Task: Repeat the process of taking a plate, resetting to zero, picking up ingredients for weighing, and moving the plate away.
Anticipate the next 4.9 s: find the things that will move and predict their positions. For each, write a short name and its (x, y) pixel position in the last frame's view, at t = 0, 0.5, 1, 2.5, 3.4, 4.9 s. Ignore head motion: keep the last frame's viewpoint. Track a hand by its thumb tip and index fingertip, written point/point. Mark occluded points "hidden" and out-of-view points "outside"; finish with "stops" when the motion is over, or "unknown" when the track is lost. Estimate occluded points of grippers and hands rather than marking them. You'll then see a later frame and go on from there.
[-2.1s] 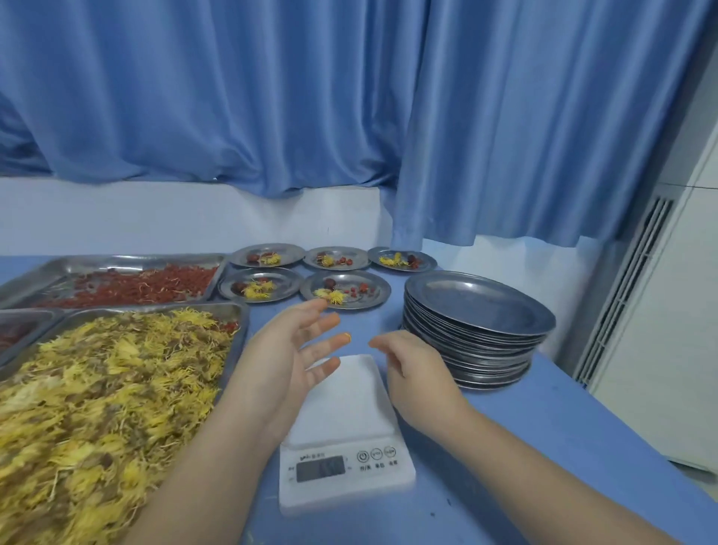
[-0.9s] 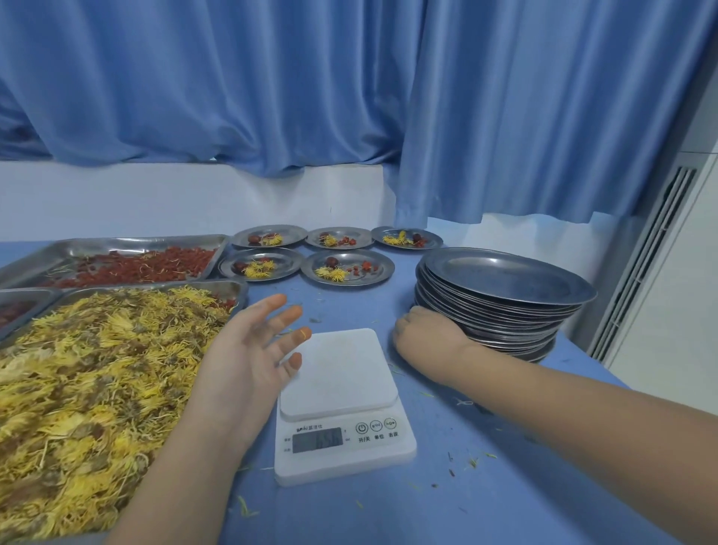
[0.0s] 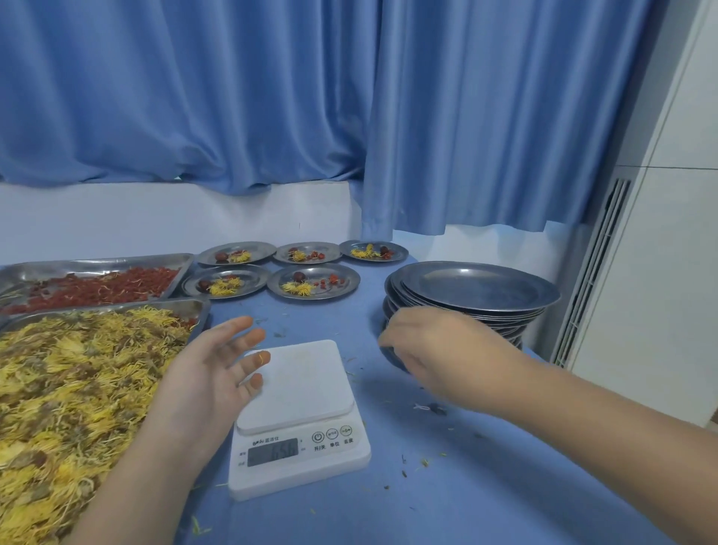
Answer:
plain round steel plate: (479, 287) (474, 284) (379, 288) (296, 364) stops
left hand: (238, 323)/(256, 318) (226, 324)/(240, 319) (180, 322)/(189, 316) (181, 335)/(189, 321) (215, 325)/(225, 311) (104, 298)/(103, 305)
right hand: (406, 346)/(390, 349) (455, 299)/(467, 311) (416, 299)/(413, 304) (352, 468)/(345, 434) (350, 422)/(370, 429) (321, 372)/(364, 391)

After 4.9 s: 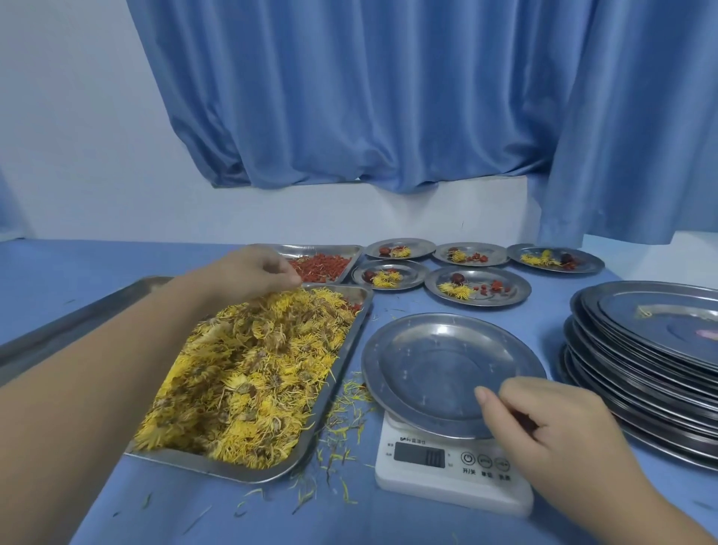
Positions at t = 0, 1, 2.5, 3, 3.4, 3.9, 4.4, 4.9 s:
left hand: (301, 278)/(299, 283) (298, 324)/(296, 315) (237, 294)/(244, 301) (148, 338)/(172, 332) (174, 316)/(177, 313) (349, 321)/(367, 308) (430, 376)/(442, 347) (324, 247)/(329, 244)
right hand: (482, 391)/(536, 430) (480, 400)/(534, 439) (369, 397)/(388, 425) (358, 418)/(369, 440) (373, 404)/(381, 429) (483, 335)/(469, 352) (484, 334)/(479, 362) (434, 240)/(448, 274)

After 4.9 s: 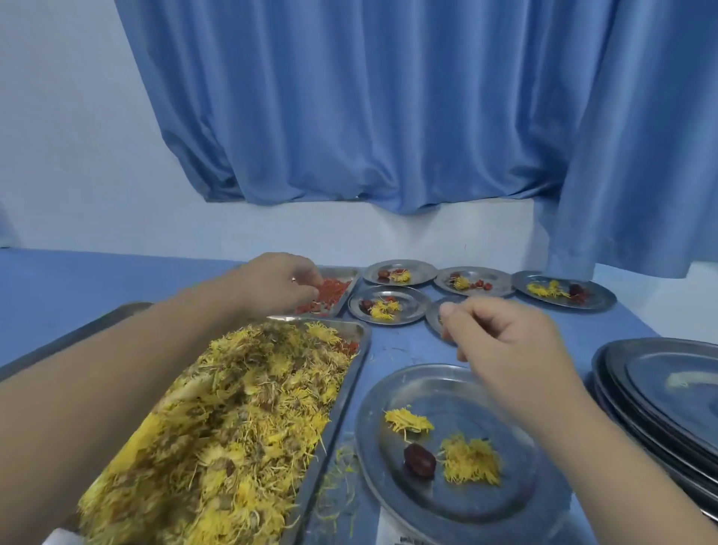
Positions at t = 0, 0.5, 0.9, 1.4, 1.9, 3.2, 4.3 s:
pinch of red goji berries: hidden hidden hidden hidden hidden (443, 368) (477, 417)
left hand: (317, 291)/(323, 286) (304, 291)/(302, 291) (322, 309)/(323, 310) (307, 313)/(327, 313) (326, 306)/(329, 305) (445, 358)/(454, 355) (352, 356)/(368, 363)
right hand: (443, 306)/(460, 345) (436, 312)/(452, 334) (439, 313)/(459, 334) (431, 322)/(455, 343) (434, 317)/(459, 340) (512, 404)/(550, 441) (547, 477)/(567, 502)

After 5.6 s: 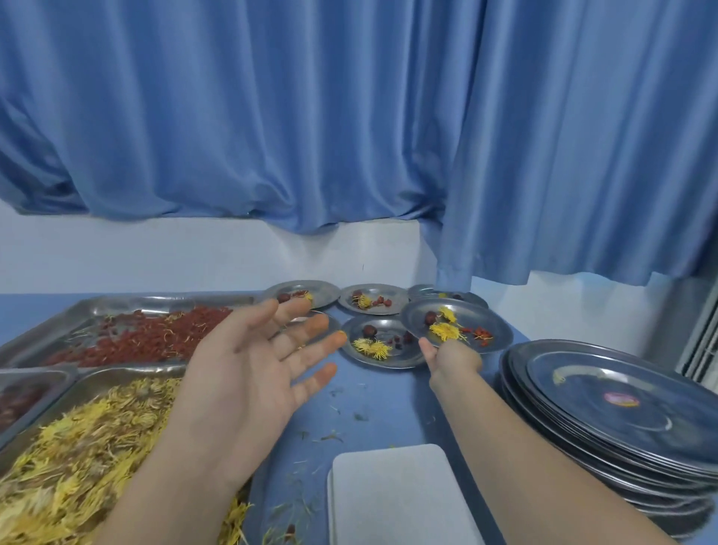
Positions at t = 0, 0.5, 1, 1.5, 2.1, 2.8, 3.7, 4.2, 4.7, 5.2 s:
plain round steel plate: (457, 324) (478, 336) (482, 341) (473, 343) stops
steel plate with red sticker: (620, 397) (620, 397) (620, 397) (620, 397) (621, 385) (528, 371) (410, 478) (408, 489) stops
pinch of yellow chrysanthemums: (445, 327) (469, 336) (477, 345) (479, 350) stops
dried red date: (432, 318) (457, 330) (464, 335) stops
pinch of red goji berries: (478, 334) (497, 350) (495, 350) hidden hidden hidden hidden hidden hidden hidden
left hand: (280, 306)/(313, 308) (284, 315)/(310, 312) (297, 313)/(317, 304) (429, 381)/(448, 382) (313, 453)/(330, 450) (290, 465)/(309, 455) (267, 463)/(280, 444) (279, 471)/(288, 448) (280, 468)/(295, 460) (287, 469)/(300, 458)
right hand: (443, 341)/(453, 312) (450, 362)/(451, 338) (442, 353)/(437, 350) (510, 356)/(509, 362) (602, 430)/(597, 423) (630, 441)/(645, 461) outside outside outside outside

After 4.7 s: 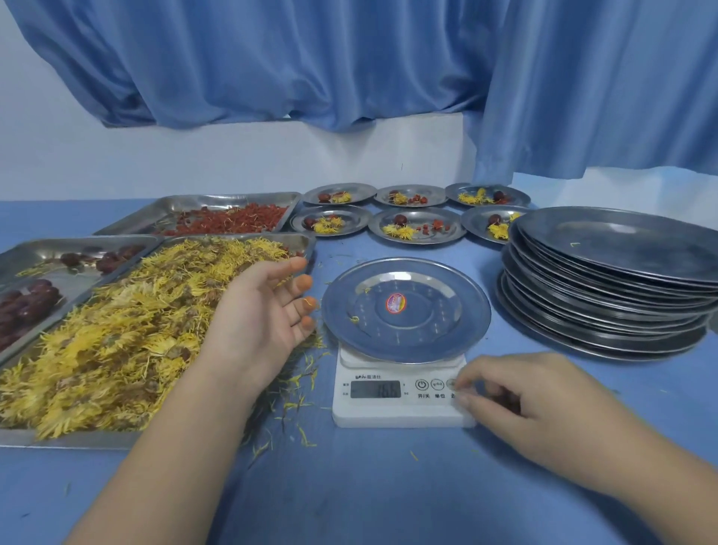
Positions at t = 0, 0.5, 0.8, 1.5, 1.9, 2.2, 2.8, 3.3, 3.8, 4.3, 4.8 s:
pinch of yellow chrysanthemums: hidden hidden hidden hidden hidden hidden hidden hidden (245, 292) (295, 257) (403, 307)
left hand: (295, 265)/(307, 263) (300, 266)/(310, 263) (299, 265)/(312, 261) (321, 278)/(334, 277) (245, 239)/(257, 232) (219, 307)/(226, 277) (219, 231)/(203, 252) (220, 259)/(214, 253) (251, 314)/(268, 299) (298, 262)/(291, 269) (407, 254)/(403, 259)
right hand: (461, 405)/(456, 394) (450, 403)/(453, 400) (452, 398)/(487, 429) (481, 296)/(454, 307) (480, 305)/(457, 321) (460, 315)/(441, 331) (467, 321)/(447, 334) (464, 319)/(449, 338) (464, 323)/(446, 340) (477, 312)/(452, 327) (487, 306)/(462, 322)

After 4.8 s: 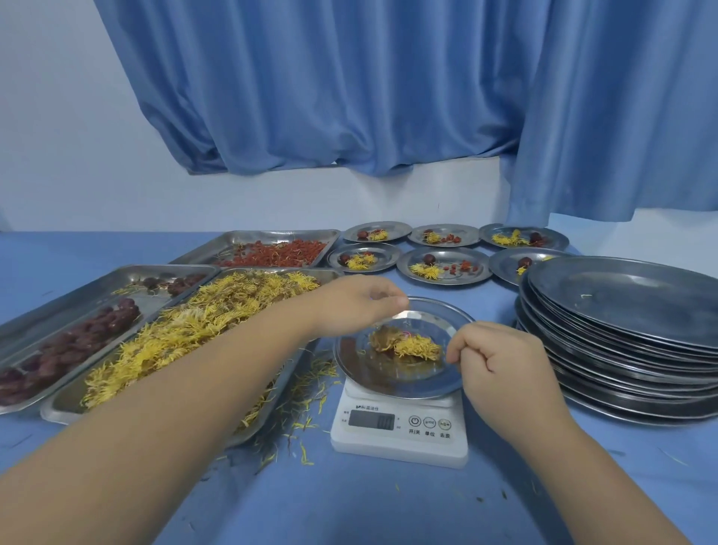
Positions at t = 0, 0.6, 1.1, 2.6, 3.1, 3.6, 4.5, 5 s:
dried red date: hidden hidden hidden (360, 303) (374, 328) stops
left hand: (410, 298)/(410, 301) (234, 270)/(242, 274) (128, 310)/(141, 304) (362, 306)/(373, 299) (355, 291)/(363, 289) (272, 230)/(274, 234) (279, 279)/(271, 277) (275, 264)/(275, 268)
right hand: (476, 352)/(451, 365) (329, 355)/(319, 361) (321, 373)/(313, 378) (448, 308)/(431, 297) (438, 305)/(420, 301) (402, 246)/(388, 255) (431, 260)/(419, 263) (431, 261)/(417, 263)

